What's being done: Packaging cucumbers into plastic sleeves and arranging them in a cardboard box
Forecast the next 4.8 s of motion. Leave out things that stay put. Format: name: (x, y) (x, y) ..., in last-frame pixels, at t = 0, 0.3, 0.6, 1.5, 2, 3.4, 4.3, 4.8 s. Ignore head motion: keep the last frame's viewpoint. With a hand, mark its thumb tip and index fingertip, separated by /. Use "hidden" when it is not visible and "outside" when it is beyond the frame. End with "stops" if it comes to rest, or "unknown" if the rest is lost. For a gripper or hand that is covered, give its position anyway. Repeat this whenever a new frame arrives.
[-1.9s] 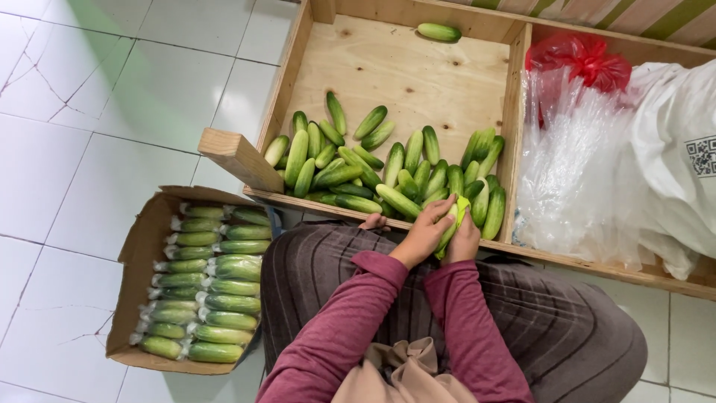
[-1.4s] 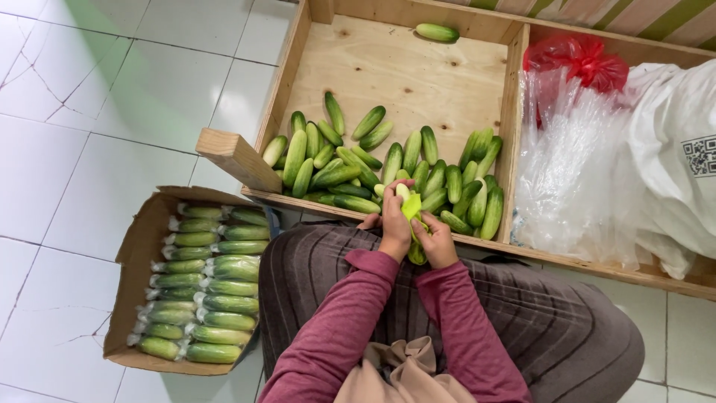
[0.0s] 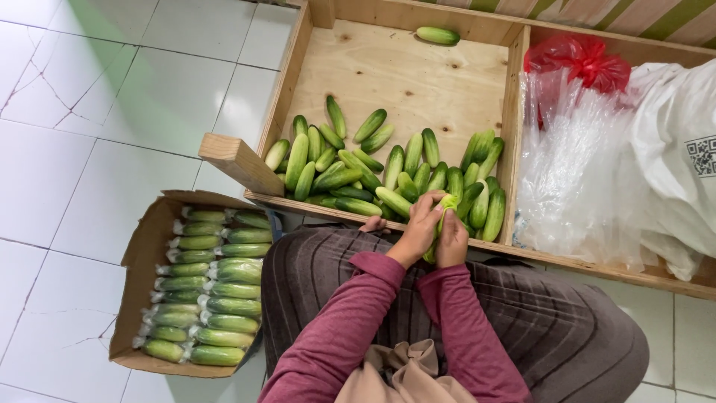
lime green cloth: (443, 215) (445, 215) (453, 219) (425, 211) (445, 209) (442, 209) (423, 225) (437, 221)
left hand: (440, 206)/(447, 196) (446, 209)/(448, 198) (451, 219)/(456, 210) (412, 200)/(404, 180) (445, 206)/(456, 200) (444, 204)/(450, 207) (408, 193)/(421, 187) (429, 202)/(443, 200)
right hand: (449, 207)/(433, 215) (452, 205)/(440, 212) (461, 207)/(450, 212) (421, 214)/(417, 221) (447, 210)/(439, 218) (443, 213)/(431, 220) (424, 215)/(420, 234) (440, 207)/(430, 222)

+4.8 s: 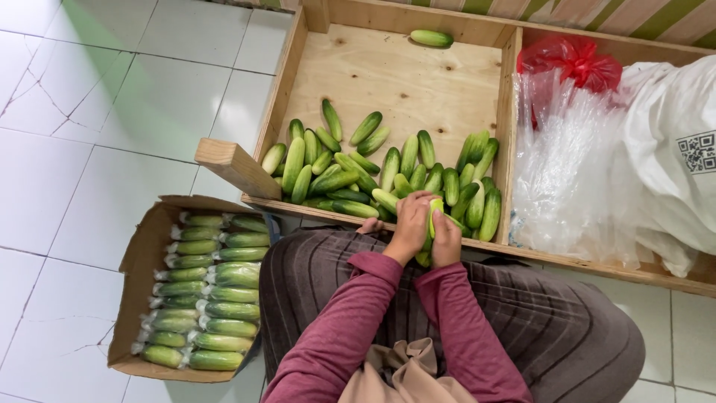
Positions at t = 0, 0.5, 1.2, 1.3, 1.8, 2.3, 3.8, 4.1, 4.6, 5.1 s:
pale green cucumber: (416, 206) (420, 210) (415, 207) (414, 207) (410, 205) (428, 218) (414, 223) (419, 220) (395, 211) (387, 215)
lime green cloth: (433, 221) (425, 225) (440, 223) (438, 221) (417, 237) (429, 232) (435, 203) (441, 201) stops
left hand: (425, 202)/(439, 199) (412, 198)/(421, 197) (433, 204)/(443, 207) (431, 204)/(439, 205) (419, 193)/(409, 191) (432, 205)/(437, 199) (407, 203)/(399, 200) (426, 202)/(421, 196) (529, 217)/(520, 209) (533, 211)/(530, 187)
right hand: (436, 207)/(427, 222) (426, 211)/(419, 226) (448, 209)/(437, 223) (443, 208)/(432, 222) (420, 216)/(420, 234) (442, 207)/(430, 212) (431, 219)/(450, 205) (410, 221)/(412, 212) (391, 220)/(397, 212) (383, 222)/(389, 214)

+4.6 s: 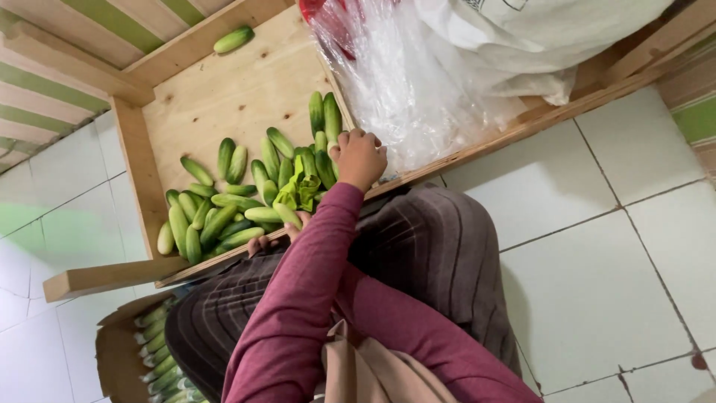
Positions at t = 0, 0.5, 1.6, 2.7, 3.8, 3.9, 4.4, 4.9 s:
pale green cucumber: (288, 215) (283, 223) (286, 229) (317, 206) (253, 150) (249, 150) (253, 141) (263, 134)
clear plastic sleeve: hidden hidden hidden (285, 194) (266, 180) stops
left hand: (385, 150)/(377, 147) (397, 138)/(380, 118) (373, 125)/(374, 127) (262, 225)/(262, 227) (261, 198)/(253, 193) stops
right hand: (287, 226)/(293, 213) (280, 232)/(287, 219) (285, 227)/(293, 213) (298, 210)/(308, 197) (256, 156)/(253, 132) (252, 156)/(249, 133) (255, 145)/(255, 126) (265, 137)/(264, 119)

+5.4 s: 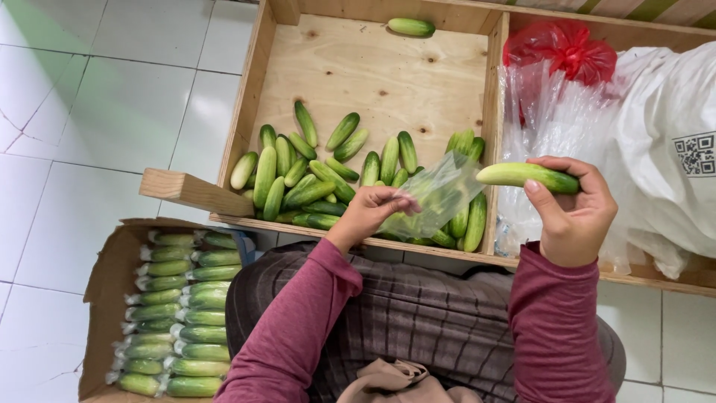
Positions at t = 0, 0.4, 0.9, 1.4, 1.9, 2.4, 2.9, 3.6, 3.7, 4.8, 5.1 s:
pale green cucumber: (528, 177) (525, 179) (426, 209) (405, 213) (415, 222) (391, 192) (386, 200) (393, 195) (386, 193) (404, 212) (409, 218)
clear plastic sleeve: (436, 196) (443, 207) (420, 223) (410, 223) (455, 223) (417, 135) (385, 165) (404, 146) (393, 141) (443, 188) (454, 200)
left hand: (409, 204)/(416, 202) (415, 211)/(421, 210) (430, 234)/(430, 202) (425, 222)/(423, 212) (429, 235)/(432, 213) (413, 199)/(401, 184) (422, 206)/(408, 200) (406, 196)/(403, 190) (398, 191)/(394, 184) (426, 220)/(417, 227) (428, 229)/(419, 230)
right hand: (527, 180)/(543, 167) (525, 184)/(543, 169) (429, 215)/(436, 194) (419, 216)/(417, 214) (506, 196)/(497, 198) (413, 218)/(411, 209) (414, 218)/(412, 207) (406, 215)/(406, 206) (408, 207)/(409, 200) (457, 193)/(467, 168) (527, 158)/(522, 161)

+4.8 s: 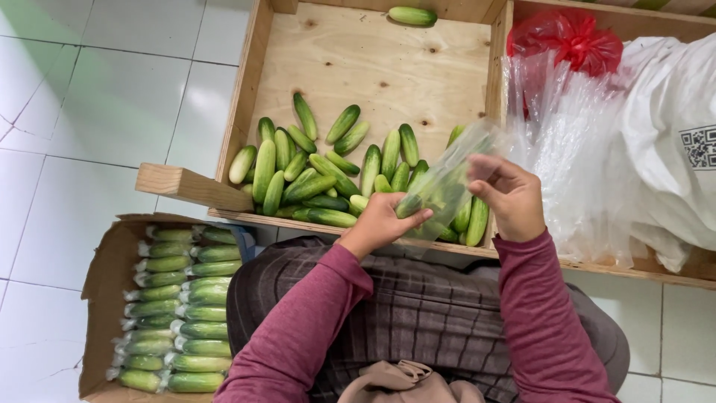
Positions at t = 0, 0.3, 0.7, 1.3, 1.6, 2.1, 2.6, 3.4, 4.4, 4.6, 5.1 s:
pale green cucumber: (407, 207) (412, 213) (388, 192) (390, 195) (390, 204) (396, 208) (397, 207) (393, 209) (397, 216) (401, 222) (416, 225)
clear plastic sleeve: (447, 182) (458, 195) (410, 161) (405, 166) (406, 180) (413, 181) (404, 178) (399, 175) (407, 172) (426, 181) (452, 212)
left hand: (430, 215)/(420, 222) (431, 224)/(422, 225) (413, 186)/(409, 178) (406, 185)/(407, 183) (399, 188)/(402, 198) (414, 194)/(410, 200) (405, 199)/(405, 192) (399, 190)/(398, 198) (394, 200)/(405, 180) (403, 206)/(414, 181) (418, 223)/(435, 206)
right hand: (461, 188)/(472, 162) (533, 152)/(528, 154) (428, 198)/(434, 170) (397, 208)/(401, 197) (394, 220)/(393, 223) (403, 222)/(400, 237) (406, 218)/(406, 211) (404, 223)/(406, 206) (414, 216)/(418, 201) (402, 212)/(408, 204) (540, 173)/(529, 171)

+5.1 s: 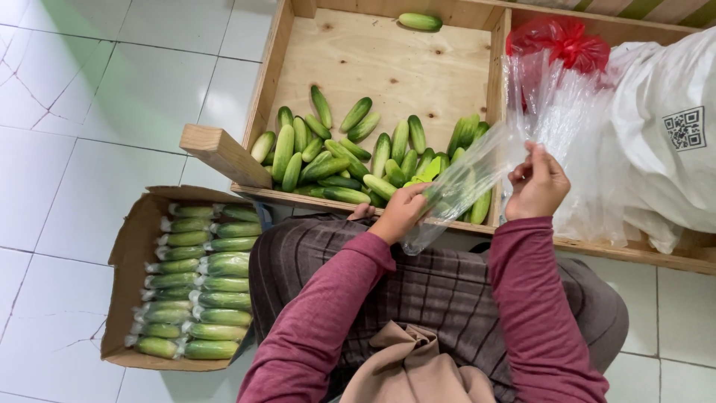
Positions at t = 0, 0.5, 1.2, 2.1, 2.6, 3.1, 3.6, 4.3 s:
pale green cucumber: (425, 203) (403, 187) (405, 183) (399, 184) (391, 204) hidden hidden hidden
clear plastic sleeve: (459, 187) (411, 148) (403, 144) (379, 147) (371, 162) (424, 168) (444, 187) (440, 179)
left hand: (427, 200)/(443, 184) (401, 175)/(404, 160) (414, 174)/(407, 157) (408, 162)/(407, 163) (389, 158)/(392, 176) (423, 181)/(416, 187) (437, 206)/(422, 200) (424, 190)/(417, 197)
right hand: (540, 145)/(529, 145) (406, 191)/(411, 176) (422, 183)/(426, 170) (406, 198)/(404, 181) (398, 213)/(391, 197) (413, 191)/(417, 175) (461, 164)/(460, 164) (475, 164)/(474, 160)

